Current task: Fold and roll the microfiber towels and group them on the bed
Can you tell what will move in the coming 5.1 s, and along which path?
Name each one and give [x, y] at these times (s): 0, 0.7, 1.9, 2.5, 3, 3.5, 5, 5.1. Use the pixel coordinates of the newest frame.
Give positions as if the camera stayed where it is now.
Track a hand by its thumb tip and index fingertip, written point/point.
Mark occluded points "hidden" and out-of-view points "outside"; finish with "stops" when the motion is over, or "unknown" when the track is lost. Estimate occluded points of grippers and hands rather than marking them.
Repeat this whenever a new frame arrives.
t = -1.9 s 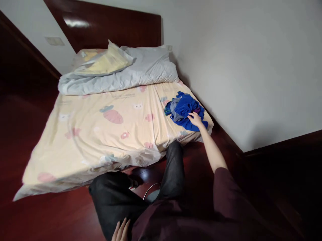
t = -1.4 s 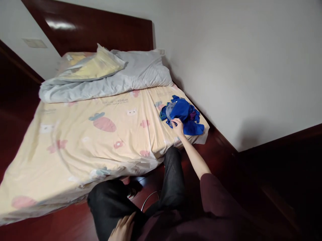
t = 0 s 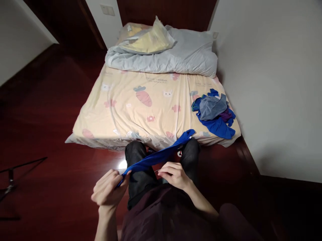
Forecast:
blue microfiber towel: [157, 157] [138, 170] [156, 173] [120, 186] [108, 183] [119, 170] [142, 115] [139, 112]
left hand: [134, 170]/[125, 181] [142, 180]/[133, 194] [147, 176]/[152, 174] [65, 203]/[69, 203] unknown
right hand: [157, 177]/[155, 176] [131, 211]/[132, 180] [147, 186]/[154, 178] [164, 171]/[160, 171] [178, 150]/[178, 154] [198, 140]/[199, 141] [226, 107]/[225, 106] [222, 111]/[223, 110]

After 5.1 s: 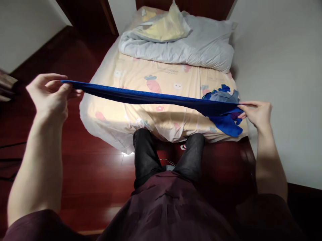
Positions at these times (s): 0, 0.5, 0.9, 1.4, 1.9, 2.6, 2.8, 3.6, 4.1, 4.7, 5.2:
blue microfiber towel: [153, 98] [161, 108] [153, 81] [155, 102] [156, 105] [158, 105] stops
left hand: [74, 81]/[66, 79] [92, 79]/[89, 82] [82, 62]/[80, 61] [116, 107]/[116, 108] [115, 114]/[114, 114] [148, 108]/[147, 102] [151, 113]/[150, 106] [150, 111]/[149, 106] [157, 110]/[152, 105] [145, 110]/[142, 104] [141, 107]/[137, 101]
right hand: [236, 105]/[237, 104] [222, 94]/[223, 93] [216, 83]/[215, 79] [193, 114]/[192, 113] [194, 120]/[193, 120] [157, 108]/[156, 103] [152, 112]/[153, 106] [185, 114]/[188, 110] [188, 115]/[190, 111] stops

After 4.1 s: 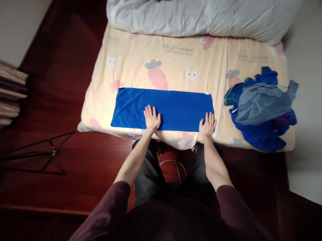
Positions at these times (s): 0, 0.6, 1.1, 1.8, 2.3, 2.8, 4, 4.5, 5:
left hand: [161, 114]/[156, 106] [146, 113]/[142, 106] [140, 110]/[136, 101] [138, 96]/[134, 90] [126, 95]/[121, 89] [142, 119]/[140, 110] [140, 119]/[138, 110] stops
right hand: [203, 120]/[207, 113] [203, 120]/[207, 113] [204, 121]/[207, 113] [204, 121]/[207, 114] [204, 121]/[207, 114] [205, 121]/[207, 114] [194, 108]/[193, 100] [205, 133]/[206, 125] [209, 158]/[208, 152]

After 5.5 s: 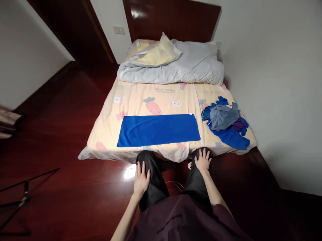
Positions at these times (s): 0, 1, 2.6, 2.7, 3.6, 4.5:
blue microfiber towel: [159, 130] [159, 130] [160, 127] [159, 124] [172, 103] [174, 101]
left hand: [149, 170]/[144, 161] [167, 160]/[168, 157] [163, 142]/[164, 144] [160, 141]/[162, 145] [121, 57]/[118, 62] [125, 62]/[105, 47]
right hand: [197, 157]/[200, 150] [184, 138]/[182, 136] [163, 109]/[161, 107] unknown

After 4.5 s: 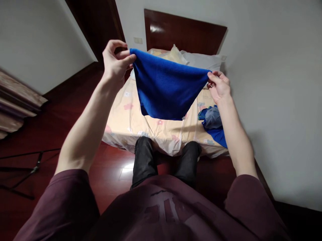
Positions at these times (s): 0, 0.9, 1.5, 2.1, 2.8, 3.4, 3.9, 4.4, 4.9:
blue microfiber towel: [166, 87] [168, 110] [168, 91] [168, 120] [169, 123] [168, 125] stops
left hand: [136, 56]/[126, 47] [145, 88]/[141, 86] [149, 86]/[145, 82] [155, 128]/[152, 128] [156, 135]/[153, 135] [158, 117]/[156, 120] [155, 110]/[157, 110] stops
right hand: [207, 70]/[207, 74] [198, 98]/[204, 99] [188, 88]/[192, 91] unknown

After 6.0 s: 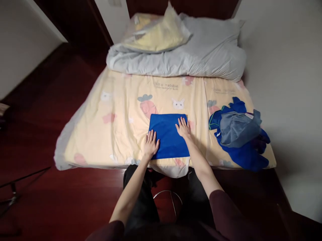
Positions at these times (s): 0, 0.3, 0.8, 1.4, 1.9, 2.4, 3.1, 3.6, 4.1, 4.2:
blue microfiber towel: [169, 136] [169, 136] [169, 136] [169, 136] [169, 138] [169, 141] [169, 143] [169, 139] [168, 143] [168, 143]
left hand: [159, 140]/[155, 132] [149, 163]/[146, 153] [146, 171]/[146, 162] [150, 153]/[150, 152] [152, 153]/[150, 159] [149, 156]/[147, 161] [148, 162]/[149, 158] [148, 157]/[149, 154] [148, 158]/[147, 157] [147, 158]/[147, 158]
right hand: [176, 125]/[178, 120] [181, 157]/[180, 148] [194, 160]/[193, 156] [188, 157]/[188, 155] [187, 154]/[189, 158] [188, 157]/[191, 161] [187, 162]/[187, 161] [188, 155]/[188, 154] unknown

